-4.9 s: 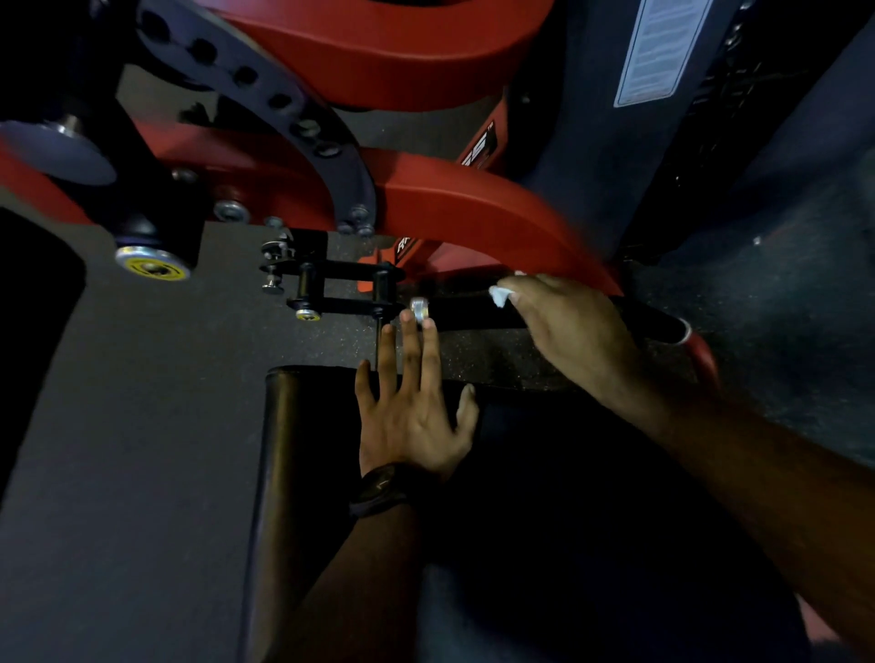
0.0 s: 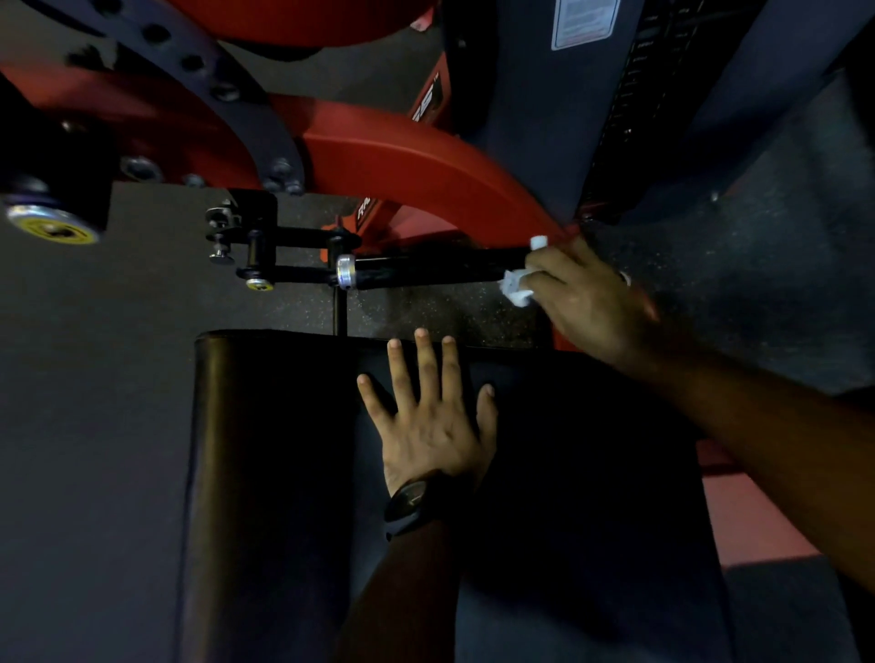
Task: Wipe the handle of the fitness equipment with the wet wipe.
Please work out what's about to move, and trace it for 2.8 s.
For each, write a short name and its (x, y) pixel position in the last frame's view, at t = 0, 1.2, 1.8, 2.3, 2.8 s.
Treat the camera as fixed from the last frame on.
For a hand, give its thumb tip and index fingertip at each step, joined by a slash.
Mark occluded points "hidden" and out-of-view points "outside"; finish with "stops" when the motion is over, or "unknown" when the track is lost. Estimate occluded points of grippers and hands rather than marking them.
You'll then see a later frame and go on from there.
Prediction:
white wet wipe: (520, 283) (476, 255) (522, 285) (507, 265) (489, 240)
left hand: (481, 386)/(438, 343) (491, 388)/(458, 334) (496, 392)/(475, 342) stops
right hand: (542, 281)/(527, 274) (520, 293)/(482, 270) (559, 294)/(543, 290) unknown

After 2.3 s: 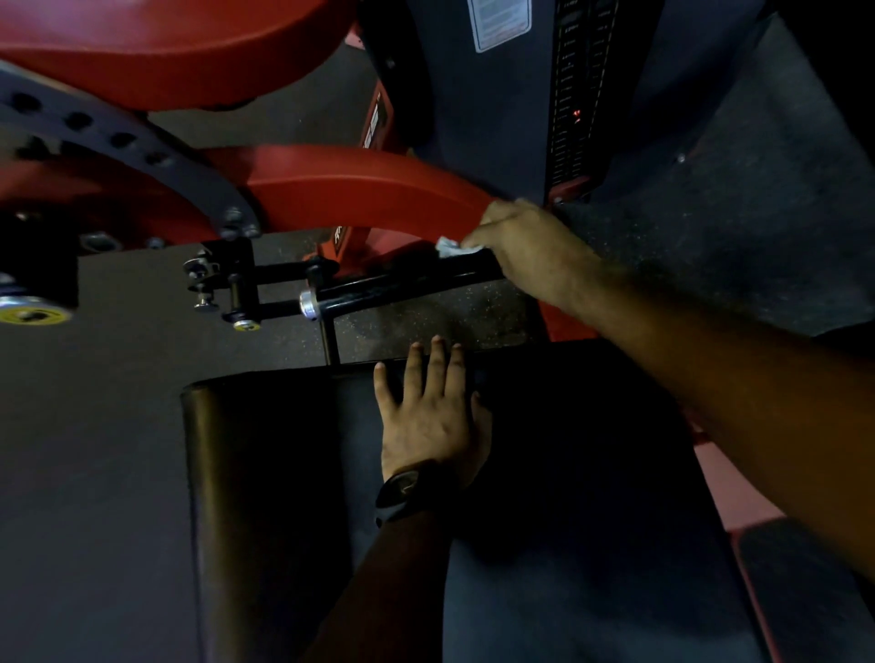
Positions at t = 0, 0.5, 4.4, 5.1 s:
white wet wipe: (464, 270) (441, 250) (552, 265) (533, 234)
left hand: (474, 396)/(450, 352) (472, 397)/(447, 353) (513, 392)/(488, 329) (509, 388)/(489, 343)

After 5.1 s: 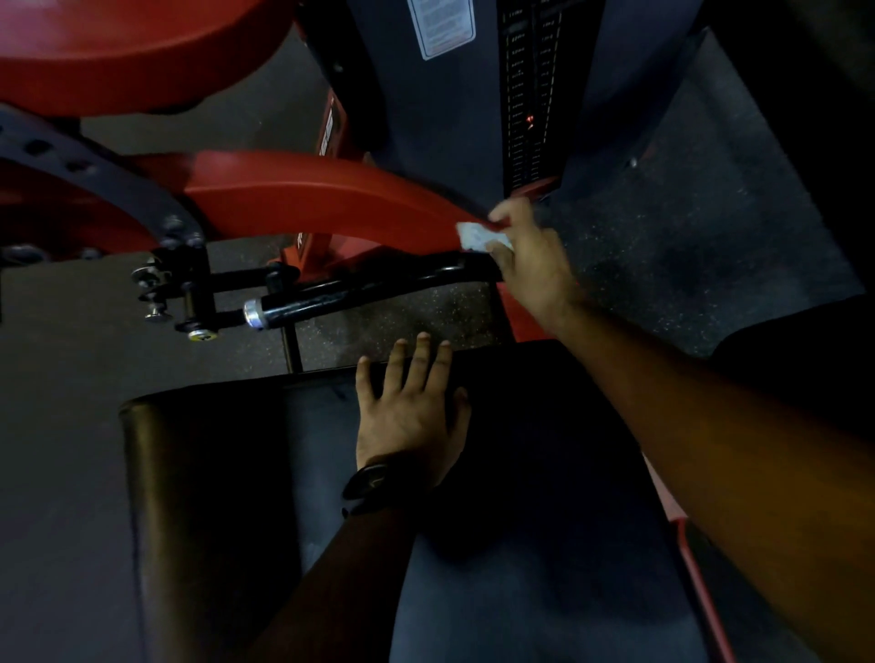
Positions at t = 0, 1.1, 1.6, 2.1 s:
white wet wipe: (480, 238) (491, 244) (477, 284) (509, 273)
left hand: (459, 391)/(441, 347) (492, 400)/(475, 349) stops
right hand: (484, 242)/(481, 220) (499, 260)/(482, 237) (473, 293)/(474, 286) (492, 275)/(505, 244)

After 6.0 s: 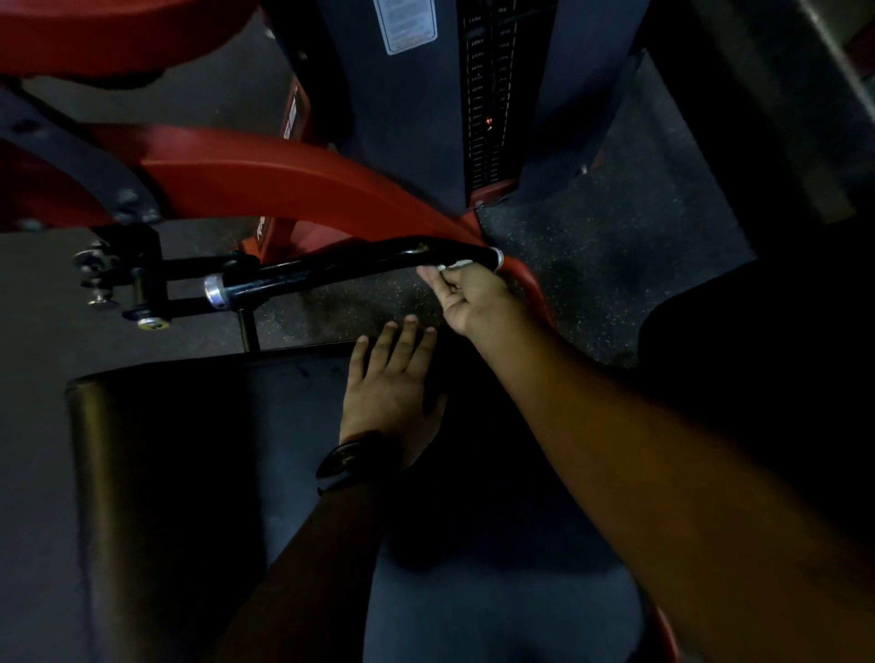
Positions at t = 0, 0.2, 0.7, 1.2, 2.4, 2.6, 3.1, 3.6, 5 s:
white wet wipe: (455, 265) (429, 245) (431, 321) hidden hidden hidden hidden hidden hidden
left hand: (438, 381)/(425, 320) (406, 424)/(395, 363) (339, 499)/(297, 402) unknown
right hand: (439, 283)/(435, 272) (422, 269)/(411, 252) (442, 341)/(430, 350) unknown

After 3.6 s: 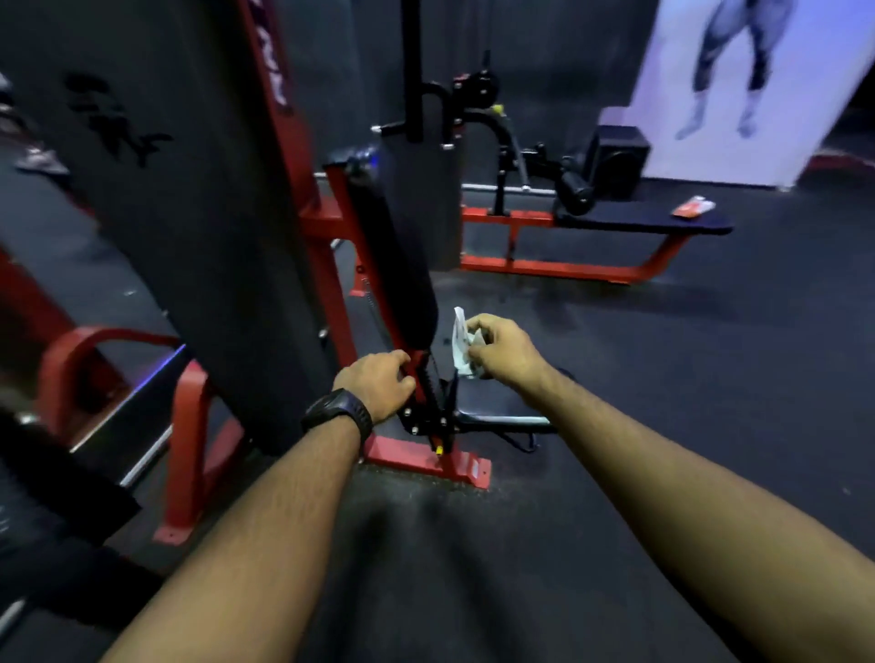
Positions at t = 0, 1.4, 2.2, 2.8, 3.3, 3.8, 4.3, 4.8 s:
white wet wipe: (465, 346) outside outside outside outside outside outside outside
left hand: (410, 375)/(409, 357) outside outside outside outside outside outside outside
right hand: (478, 357)/(462, 347) outside outside outside outside outside outside outside

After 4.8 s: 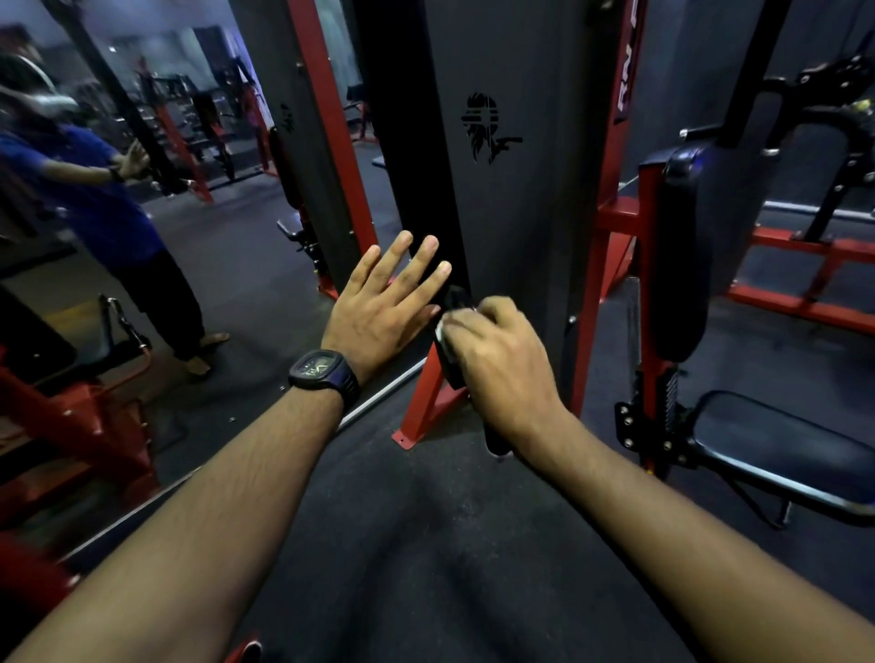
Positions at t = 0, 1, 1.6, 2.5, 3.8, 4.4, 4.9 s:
white wet wipe: (442, 329) (450, 305) (467, 344) (446, 333) (466, 382) (485, 371) (487, 351)
left hand: (430, 295)/(437, 255) (429, 295)/(436, 257) (450, 313)/(450, 271) (437, 320)/(436, 277) (446, 332)/(440, 279) (458, 338)/(444, 277) (449, 349)/(434, 287)
right hand: (457, 338)/(449, 335) (451, 297)/(443, 293) (484, 361)/(478, 341) (465, 347)/(458, 328) (469, 401)/(459, 379) (497, 405)/(491, 387) (501, 379)/(492, 366)

